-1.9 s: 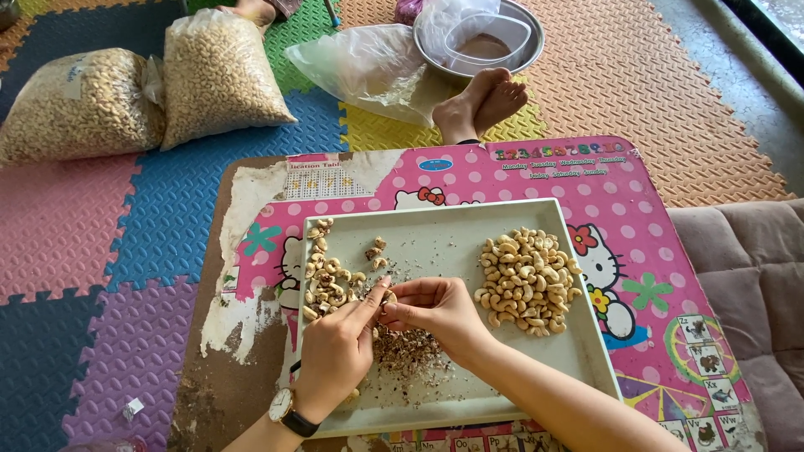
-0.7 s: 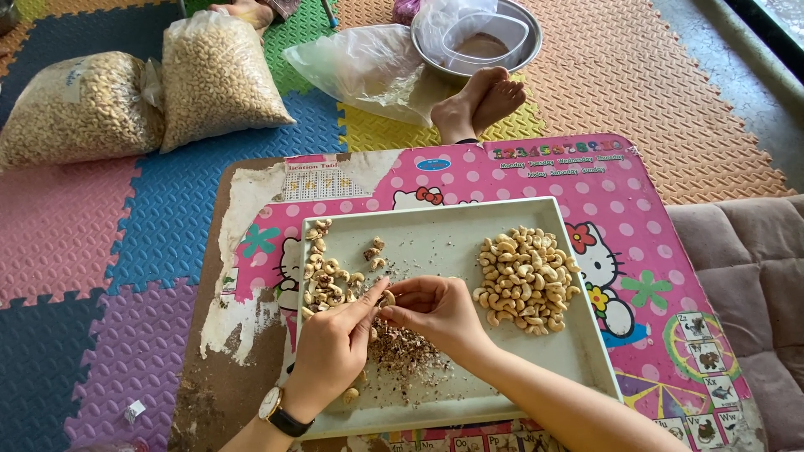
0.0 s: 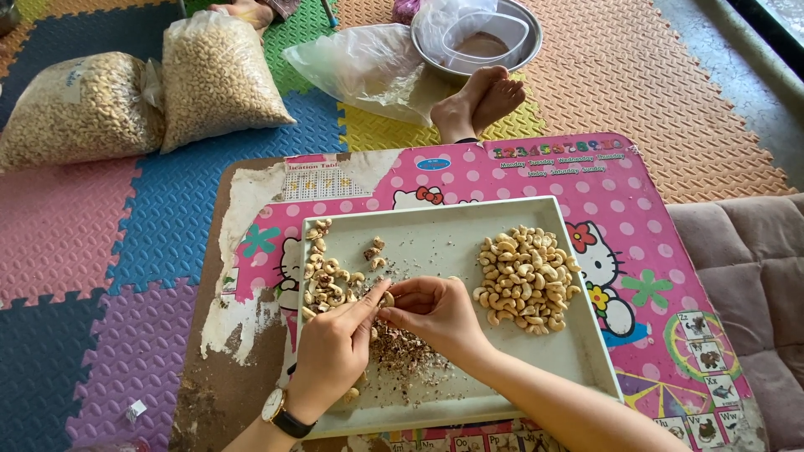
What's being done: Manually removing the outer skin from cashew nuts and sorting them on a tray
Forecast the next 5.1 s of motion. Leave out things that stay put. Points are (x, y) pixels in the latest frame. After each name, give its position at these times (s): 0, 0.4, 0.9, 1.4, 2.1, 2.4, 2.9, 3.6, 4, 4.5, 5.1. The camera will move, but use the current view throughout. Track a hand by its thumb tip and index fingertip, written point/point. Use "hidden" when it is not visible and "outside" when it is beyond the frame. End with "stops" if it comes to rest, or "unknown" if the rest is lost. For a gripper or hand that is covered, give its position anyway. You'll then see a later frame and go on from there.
right hand: (386, 319)/(385, 297) (388, 319)/(386, 297) (391, 315)/(387, 296) (394, 313)/(389, 294) (392, 312)/(389, 294) (395, 306)/(386, 299) (403, 300)/(391, 296) (400, 296)/(394, 290) stops

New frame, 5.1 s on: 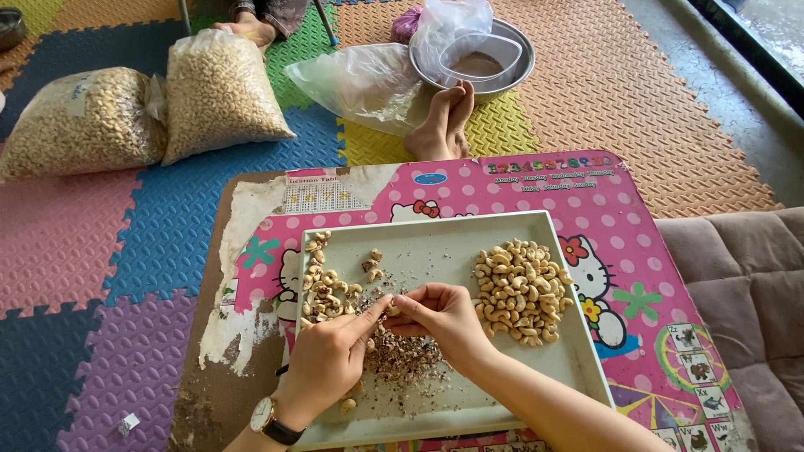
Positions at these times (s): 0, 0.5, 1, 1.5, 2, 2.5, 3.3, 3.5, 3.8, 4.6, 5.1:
small black-handled peeling knife: (382, 318) (379, 315) (382, 314) (383, 313) (380, 311) (377, 314) (367, 308) (367, 309) (368, 309) (377, 313) (378, 314)
left hand: (361, 334)/(387, 290) (364, 328)/(390, 293) (370, 328)/(388, 283) (370, 327)/(388, 283) (365, 326)/(389, 284) (355, 322)/(383, 286) (371, 317)/(373, 294) (373, 318)/(375, 295) (371, 319)/(377, 296) (365, 323)/(383, 286) (364, 325)/(384, 287)
right hand: (400, 303)/(398, 308) (400, 303)/(397, 307) (403, 299)/(403, 303) (404, 299)/(403, 304) (402, 301)/(402, 305) (399, 305)/(399, 306) (393, 317)/(388, 283) (391, 320)/(387, 303) (394, 312)/(393, 302) (392, 319)/(386, 297) (393, 317)/(385, 300)

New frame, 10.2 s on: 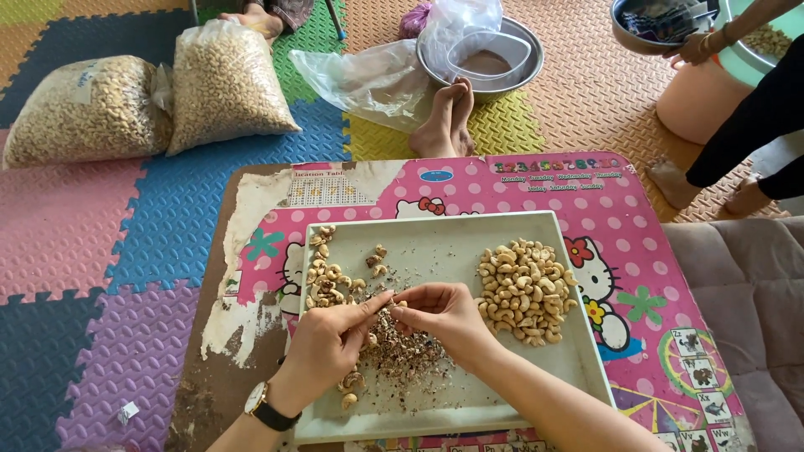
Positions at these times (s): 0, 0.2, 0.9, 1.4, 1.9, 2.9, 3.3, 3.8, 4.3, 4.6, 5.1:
right hand: (397, 315)/(392, 301) (397, 314)/(392, 300) (400, 311)/(393, 301) (399, 314)/(394, 302) (398, 317)/(393, 302) (396, 321)/(400, 303) (396, 319)/(400, 305) (397, 320)/(406, 309) stops

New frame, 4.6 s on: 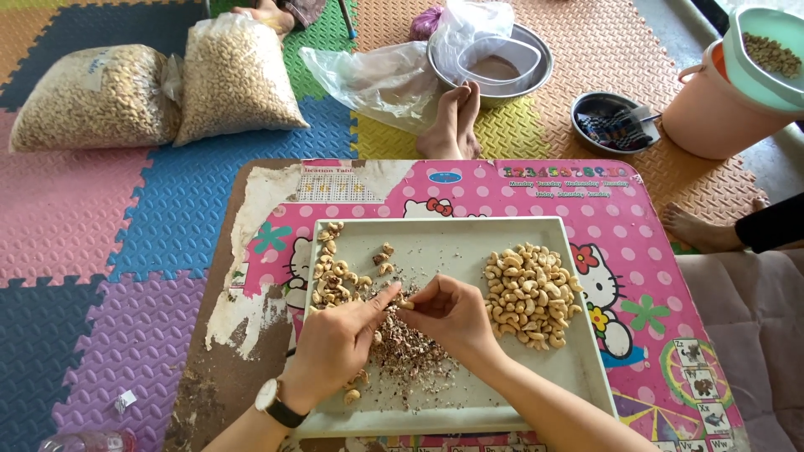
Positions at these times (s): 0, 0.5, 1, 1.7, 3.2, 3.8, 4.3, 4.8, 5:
left hand: (370, 321)/(397, 282) (366, 323)/(397, 286) (370, 324)/(398, 289) (371, 328)/(401, 294) (377, 327)/(402, 295) (379, 327)/(403, 297) (384, 326)/(403, 294) (385, 320)/(400, 297) (383, 315)/(396, 296)

